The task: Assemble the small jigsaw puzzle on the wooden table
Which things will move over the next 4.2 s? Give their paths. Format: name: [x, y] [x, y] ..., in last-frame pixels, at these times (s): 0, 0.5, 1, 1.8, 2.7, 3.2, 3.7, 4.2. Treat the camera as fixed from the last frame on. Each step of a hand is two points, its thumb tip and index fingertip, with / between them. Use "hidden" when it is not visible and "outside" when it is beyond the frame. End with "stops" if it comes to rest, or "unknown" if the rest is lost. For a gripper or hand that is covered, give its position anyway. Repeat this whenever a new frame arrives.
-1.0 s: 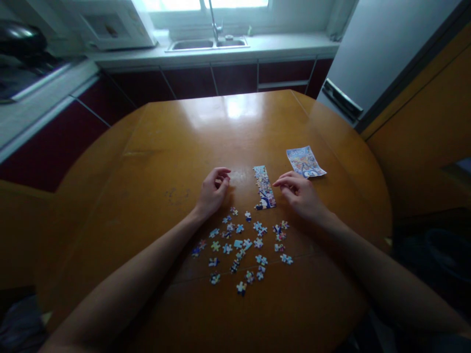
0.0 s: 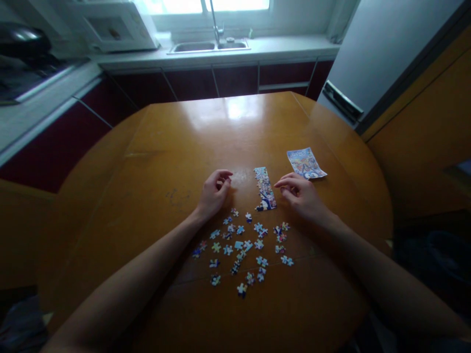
right hand: [282, 189]/[274, 190] [278, 198]/[267, 201] [271, 208]/[262, 213] [283, 189]/[275, 190] [281, 189]/[275, 191] [280, 190]/[273, 193] [277, 193]/[271, 195] [277, 193]/[271, 196]

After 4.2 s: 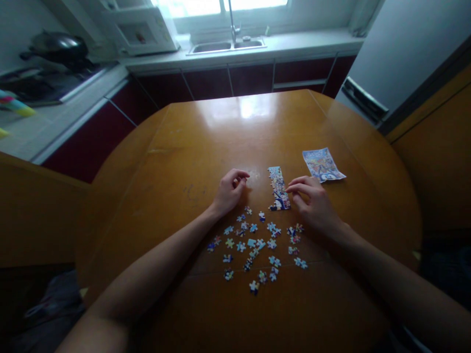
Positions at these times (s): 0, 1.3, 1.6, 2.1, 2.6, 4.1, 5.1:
light blue puzzle piece: [254, 227] [254, 227] [254, 227] [254, 227] [254, 227] [254, 227] [258, 215]
right hand: [292, 193]/[286, 196] [293, 193]/[287, 195] [293, 193]/[286, 195] [294, 192]/[287, 195] [294, 192]/[287, 195] [293, 194]/[286, 196] [262, 213]/[261, 216]

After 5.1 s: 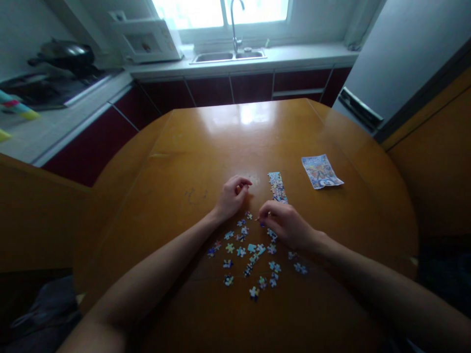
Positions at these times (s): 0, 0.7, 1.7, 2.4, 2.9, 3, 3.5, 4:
light blue puzzle piece: [259, 220] [271, 210] stops
left hand: [247, 186]/[252, 186] [267, 220]/[272, 219] [266, 218]/[273, 213] [265, 215]/[273, 213] [264, 214]/[271, 210] [263, 212]/[268, 208] stops
right hand: [263, 218]/[262, 221] [274, 204]/[269, 210] [273, 202]/[269, 194] [281, 207]/[272, 213] [286, 200]/[275, 205] [285, 201]/[275, 206] [282, 206]/[272, 210] [282, 205]/[271, 209]

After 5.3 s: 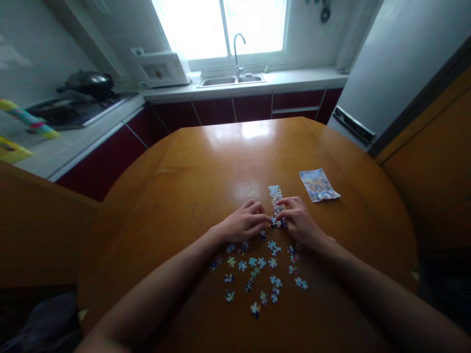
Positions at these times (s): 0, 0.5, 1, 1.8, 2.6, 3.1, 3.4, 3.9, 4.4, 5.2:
pale blue puzzle piece: [277, 249] [277, 249] [277, 249] [277, 249] [277, 246] [276, 244] [278, 233] [276, 224] [274, 220] [272, 213]
left hand: [267, 227]/[273, 226] [262, 216]/[269, 216] [248, 200]/[252, 199] [251, 202]/[255, 198] [252, 203]/[256, 199] [257, 208]/[260, 199] [265, 214]/[267, 208] [275, 233]/[274, 225] [273, 227]/[271, 222] [261, 212]/[267, 210]
right hand: [285, 217]/[275, 223] [282, 215]/[275, 222] [295, 201]/[287, 209] [302, 196]/[291, 193] [279, 251]/[280, 251] [283, 260]/[284, 262] [280, 235]/[279, 235] [274, 226]/[273, 214] [275, 221]/[275, 216] [276, 213]/[274, 217]

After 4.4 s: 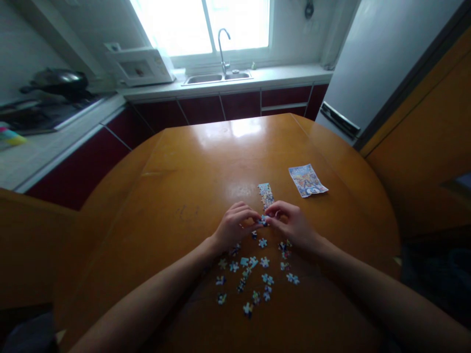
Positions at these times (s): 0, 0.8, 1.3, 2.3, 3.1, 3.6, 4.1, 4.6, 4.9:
left hand: [263, 226]/[261, 221] [251, 212]/[257, 210] [254, 219]/[262, 218] [252, 215]/[259, 214] [252, 217]/[262, 214] [241, 203]/[247, 202] stops
right hand: [265, 220]/[265, 215] [266, 212]/[264, 216] [265, 215]/[263, 221] [274, 213]/[263, 218] [270, 211]/[263, 218] [285, 195]/[278, 201] [287, 195]/[279, 200] stops

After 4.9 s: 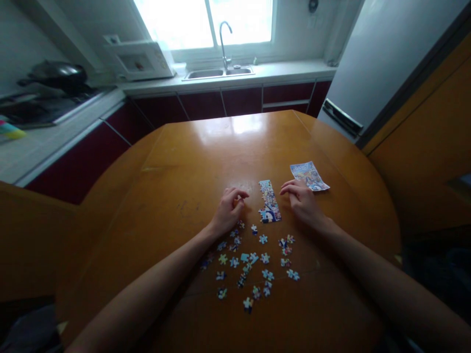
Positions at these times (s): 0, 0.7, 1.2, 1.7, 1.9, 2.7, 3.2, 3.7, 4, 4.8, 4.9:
multicolored puzzle piece: [256, 292] [256, 292] [256, 292] [256, 292] [256, 292] [256, 292] [257, 291] [263, 230] [264, 200] [261, 207] [261, 207]
left hand: [241, 200]/[248, 199] [241, 201]/[248, 199] [241, 200]/[248, 199] [241, 201]/[248, 199] [241, 200]/[247, 199] [241, 200]/[247, 199] [241, 201]/[248, 200] [244, 202]/[251, 203] [252, 213]/[261, 213] [253, 217]/[265, 215] [253, 217]/[264, 215]
right hand: [290, 192]/[281, 197] [291, 192]/[282, 198] [290, 196]/[279, 198] [278, 204]/[270, 205] [279, 203]/[271, 205] [260, 272]/[259, 273] [259, 291]/[262, 295] [265, 231]/[263, 232] [265, 199]/[263, 199] [263, 205]/[262, 206] [262, 206]/[262, 207]

